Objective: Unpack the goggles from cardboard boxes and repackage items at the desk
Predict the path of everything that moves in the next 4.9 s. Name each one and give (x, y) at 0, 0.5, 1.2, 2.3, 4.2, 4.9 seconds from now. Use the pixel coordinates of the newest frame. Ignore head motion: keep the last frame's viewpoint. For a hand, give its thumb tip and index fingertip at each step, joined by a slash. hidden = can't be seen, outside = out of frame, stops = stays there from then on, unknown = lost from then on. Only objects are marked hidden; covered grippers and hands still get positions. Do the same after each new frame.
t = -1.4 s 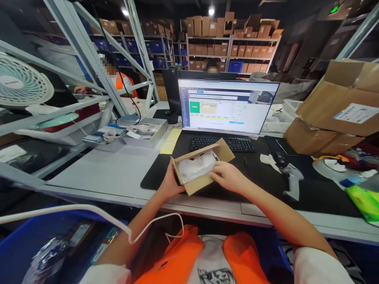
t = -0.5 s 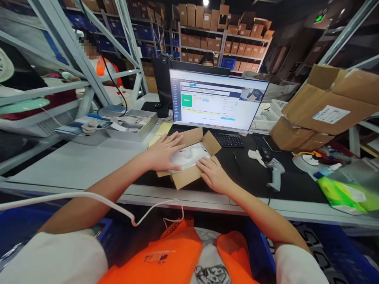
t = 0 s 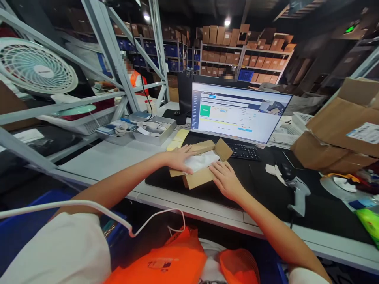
small brown cardboard shipping box: (201, 164) (203, 167) (201, 163) (235, 166) (293, 160) hidden
silver-white goggles product box: (205, 161) (208, 165) (201, 158) hidden (230, 173) (231, 174)
white packing paper: (198, 163) (198, 166) (209, 155) hidden (226, 187) (226, 187)
left hand: (193, 175)/(197, 152) (201, 198)/(203, 171) (192, 166)/(196, 167) (213, 155)/(225, 160) (214, 169)/(214, 155) unknown
right hand: (214, 179)/(209, 168) (240, 193)/(239, 182) (230, 194)/(228, 186) (251, 171)/(260, 153) (315, 182)/(288, 165) (250, 188)/(261, 168)

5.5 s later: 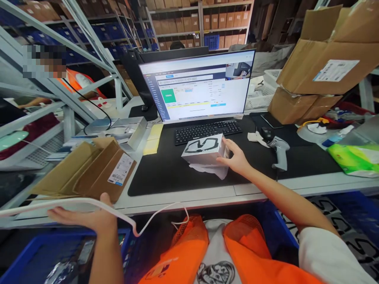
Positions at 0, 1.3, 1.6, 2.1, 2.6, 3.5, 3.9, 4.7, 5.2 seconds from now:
silver-white goggles product box: (204, 151) (241, 124) (226, 126) (215, 134) (206, 150) (198, 144) (202, 151) (218, 136) (222, 134)
white packing paper: (210, 170) (200, 151) (185, 140) (179, 138) (170, 133) (177, 156) (183, 158) (177, 140) (164, 141)
right hand: (217, 160)/(221, 139) (242, 130)/(229, 130) (240, 134)/(231, 132) (236, 136)/(226, 135) (225, 142)/(220, 143) (232, 138)/(219, 136) (216, 154)/(221, 138) (237, 135)/(232, 132) (239, 135)/(231, 132)

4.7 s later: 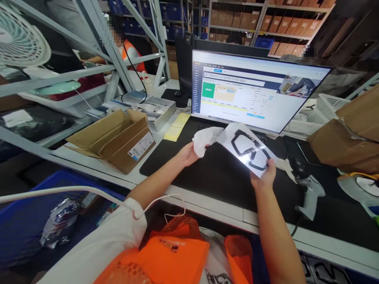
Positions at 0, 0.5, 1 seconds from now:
silver-white goggles product box: (246, 150) (250, 149) (221, 165)
white packing paper: (205, 140) (199, 138) (184, 134)
left hand: (199, 140)/(205, 139) (191, 141)/(191, 141) (179, 139)/(181, 130)
right hand: (269, 158)/(263, 151) (271, 158)/(262, 151) (241, 159)/(236, 159)

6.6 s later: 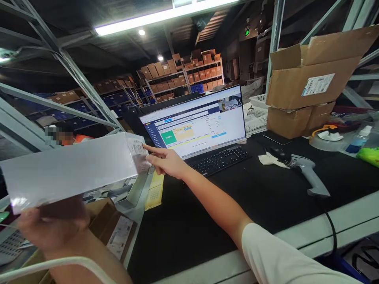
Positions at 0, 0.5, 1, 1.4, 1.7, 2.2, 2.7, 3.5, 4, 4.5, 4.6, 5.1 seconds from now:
silver-white goggles product box: (77, 170) (87, 165) (94, 161) (103, 153) (95, 158) (91, 161) (146, 184) (72, 159) (64, 155) (181, 162) (204, 172) (224, 205)
right hand: (143, 157)/(140, 145) (149, 155)/(145, 150) (138, 167)/(156, 139) (138, 161)/(152, 151) (130, 172)/(146, 156) (134, 167)/(142, 155) (150, 180)/(146, 144) (137, 163)/(144, 152) (95, 210)/(88, 182) (275, 185)/(273, 182) (309, 184)/(308, 182) (308, 167)/(305, 164)

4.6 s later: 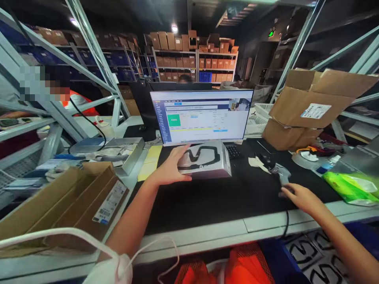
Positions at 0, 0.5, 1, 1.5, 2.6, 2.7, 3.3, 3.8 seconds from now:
silver-white goggles product box: (204, 159) (213, 190) (209, 190) (209, 190) (219, 167) (218, 168) (206, 176) (202, 189)
gray barcode scanner: (284, 177) (284, 177) (284, 177) hidden (301, 187) (318, 191) (301, 187) (294, 172)
left hand: (191, 178)/(190, 144) (199, 203)/(209, 175) (227, 206)/(228, 180) (227, 205)/(227, 180) (214, 179)/(218, 160) (215, 180)/(222, 164) (212, 186)/(224, 170) (221, 203)/(228, 181)
right hand: (281, 189)/(280, 188) (285, 176)/(283, 174) (261, 160)/(261, 154) (264, 160)/(262, 155) (293, 180)/(296, 180) (305, 187)/(301, 181) (290, 180)/(294, 182) (280, 172)/(284, 169)

